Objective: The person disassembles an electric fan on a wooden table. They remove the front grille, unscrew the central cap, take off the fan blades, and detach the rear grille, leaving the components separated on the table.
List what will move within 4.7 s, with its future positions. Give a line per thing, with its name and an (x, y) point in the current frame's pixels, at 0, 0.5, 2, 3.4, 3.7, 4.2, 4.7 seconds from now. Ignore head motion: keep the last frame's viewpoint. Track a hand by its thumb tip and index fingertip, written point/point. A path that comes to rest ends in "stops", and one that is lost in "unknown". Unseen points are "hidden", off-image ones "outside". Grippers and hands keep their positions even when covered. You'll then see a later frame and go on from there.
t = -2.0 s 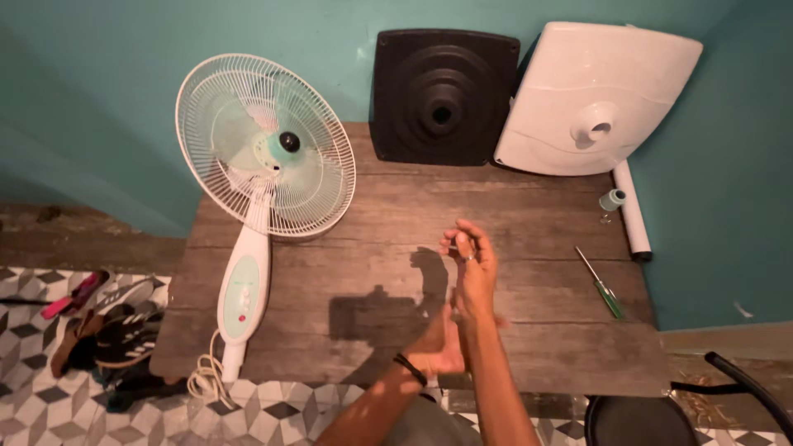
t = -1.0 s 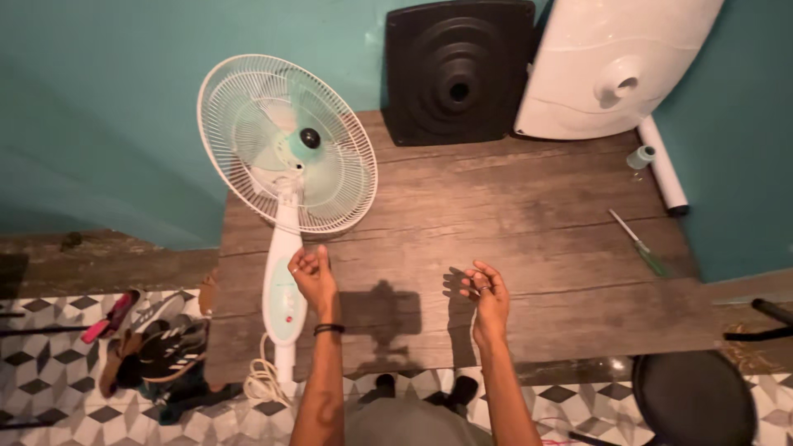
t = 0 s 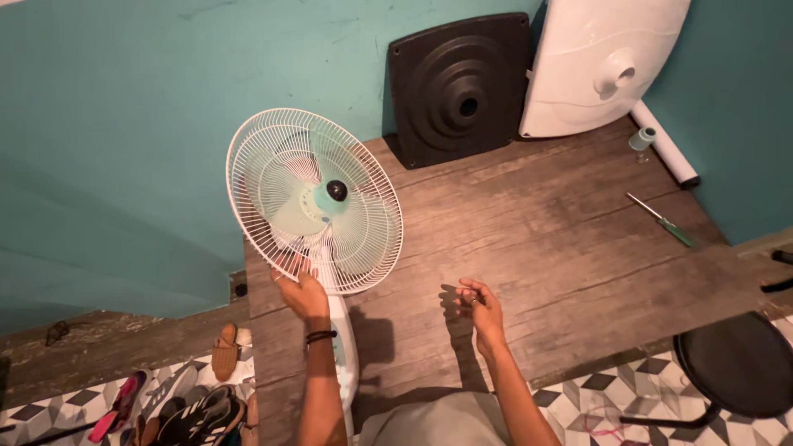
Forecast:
white fan body with rear grille: (317, 233) (343, 239) (593, 215) (625, 184) (633, 185) (627, 191) (633, 192)
black round blade cap: (337, 191) (368, 200) (632, 210) (644, 192) (648, 196) (649, 196) (654, 195)
translucent green fan blades: (330, 197) (360, 205) (619, 205) (634, 185) (645, 185) stops
left hand: (303, 274)/(276, 259) (317, 290)/(301, 270) (518, 237)/(519, 210) (500, 172)/(497, 169) (625, 212)/(635, 185) (611, 211)/(615, 189) (609, 219)/(616, 197)
right hand: (467, 290)/(463, 282) (451, 289)/(450, 279) (592, 293)/(604, 285) (604, 216)/(623, 197) (612, 215)/(628, 196) stops

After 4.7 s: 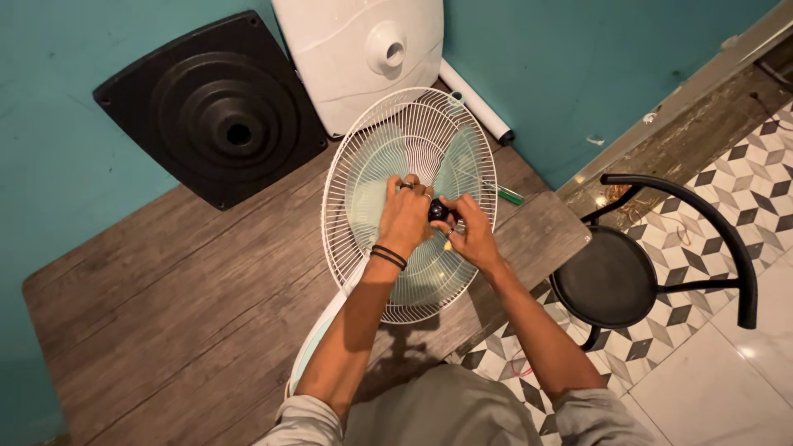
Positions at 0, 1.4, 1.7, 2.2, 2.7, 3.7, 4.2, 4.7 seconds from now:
right hand: (432, 225)/(441, 197) (433, 219)/(447, 207) (433, 219)/(450, 209) (443, 226)/(454, 210) (443, 227)/(457, 206) stops

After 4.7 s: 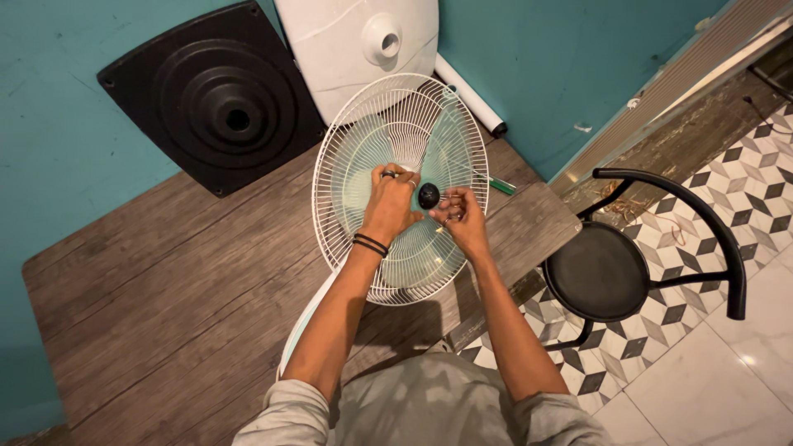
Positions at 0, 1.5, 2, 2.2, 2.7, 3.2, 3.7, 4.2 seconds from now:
right hand: (433, 215)/(447, 197) (429, 217)/(427, 187) (429, 217)/(430, 180) (422, 213)/(430, 182) (426, 209)/(441, 184) (427, 214)/(433, 183) (423, 209)/(437, 190) (425, 217)/(426, 185)

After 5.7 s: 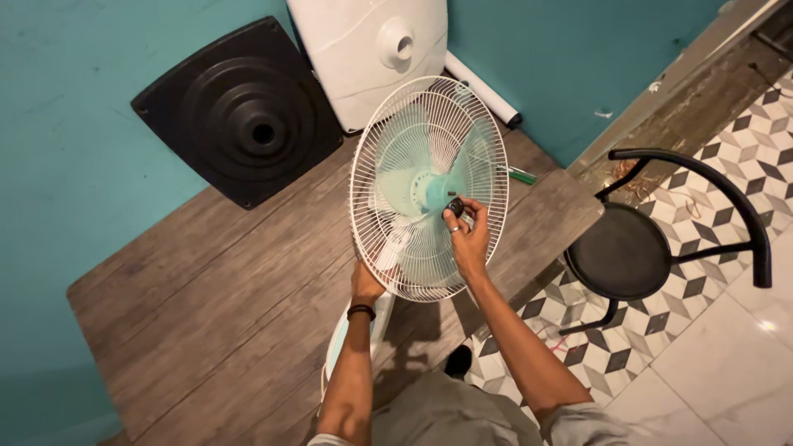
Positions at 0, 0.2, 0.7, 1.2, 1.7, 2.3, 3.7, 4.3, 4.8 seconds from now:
white fan body with rear grille: (409, 223) (395, 230) (365, 262) (357, 240) stops
black round blade cap: (455, 207) (439, 216) (409, 242) (420, 239) (457, 216) (522, 177) (493, 113) (494, 111) (470, 107)
translucent green fan blades: (440, 192) (426, 198) (399, 221) (393, 207) stops
left hand: (396, 266)/(382, 256) (384, 276)/(370, 261) (316, 298)/(311, 284) (352, 271)/(349, 259) (457, 235)/(454, 201) (529, 184)/(516, 164) (503, 120)/(485, 109) (504, 120)/(487, 107) (482, 112)/(462, 105)
right hand: (448, 213)/(462, 200) (432, 223)/(447, 210) (402, 248)/(417, 235) (409, 250)/(430, 229) (448, 231)/(465, 205) (514, 189)/(522, 170) (519, 172)/(533, 149) stops

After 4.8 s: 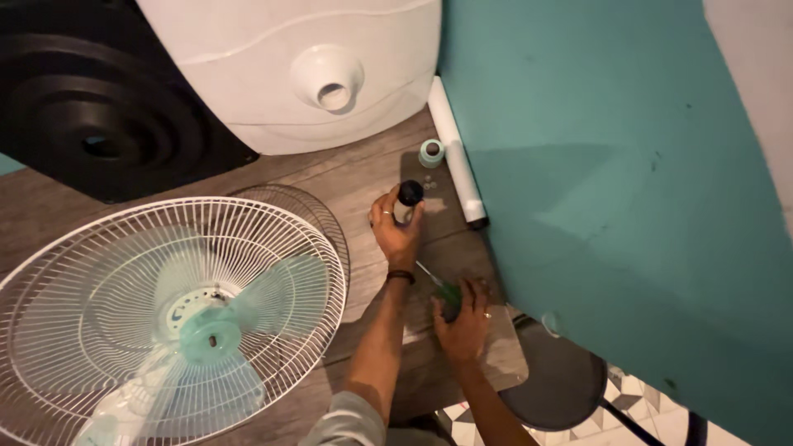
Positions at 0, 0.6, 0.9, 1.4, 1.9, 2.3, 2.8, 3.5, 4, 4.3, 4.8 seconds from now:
white fan body with rear grille: (171, 337) (171, 337) (171, 337) (171, 337) (171, 337) (171, 337) (171, 337) (194, 328) (186, 336) (163, 350) (196, 313)
black round blade cap: (410, 193) (403, 170) stops
translucent green fan blades: (211, 336) (211, 336) (211, 336) (211, 336) (211, 336) (211, 336) (211, 336) (224, 322) (224, 335) (257, 338) (282, 351)
left hand: (422, 206)/(399, 188) (410, 183)/(394, 160) (408, 193)/(384, 165) (400, 288)/(373, 261) (387, 308)/(362, 280) (244, 337)/(219, 307) (56, 365)/(61, 347) (186, 336)/(181, 311) (165, 336)/(176, 319) (138, 355)/(156, 336) (121, 380)/(114, 359)
right hand: (436, 299)/(463, 278) (436, 300)/(461, 280) (436, 300)/(463, 280) (433, 302)/(467, 273) (449, 320)/(491, 306) (399, 325)/(430, 304) (229, 353)/(272, 302) (209, 331)/(249, 298) (203, 358)/(235, 320) (241, 356)/(275, 322) (252, 360)/(305, 338)

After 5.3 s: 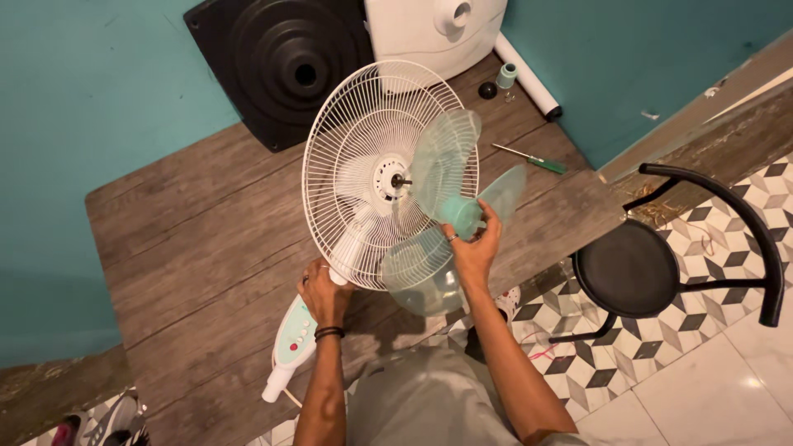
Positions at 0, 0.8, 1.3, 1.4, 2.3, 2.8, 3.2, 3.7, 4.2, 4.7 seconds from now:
white fan body with rear grille: (373, 211) (398, 212) stops
translucent green fan blades: (461, 216) (468, 213) (482, 186) (484, 182) (444, 171) (215, 205) (168, 212) (196, 185) (195, 155) (185, 153)
left hand: (350, 276)/(332, 261) (348, 243)/(340, 225) (394, 232)/(393, 223) (398, 236)/(395, 226) (360, 268)/(348, 240) (132, 280)/(109, 251) (115, 281)/(113, 275) (138, 239)/(132, 237) (149, 206)/(145, 207) (140, 202)/(136, 208)
right hand: (443, 226)/(480, 201) (451, 231)/(483, 192) (497, 233)/(510, 215) (492, 245)/(491, 237) (477, 246)/(485, 232) (330, 228)/(342, 211) (279, 226)/(290, 217) (276, 193)/(309, 178) (263, 169)/(285, 156) (258, 164)/(271, 158)

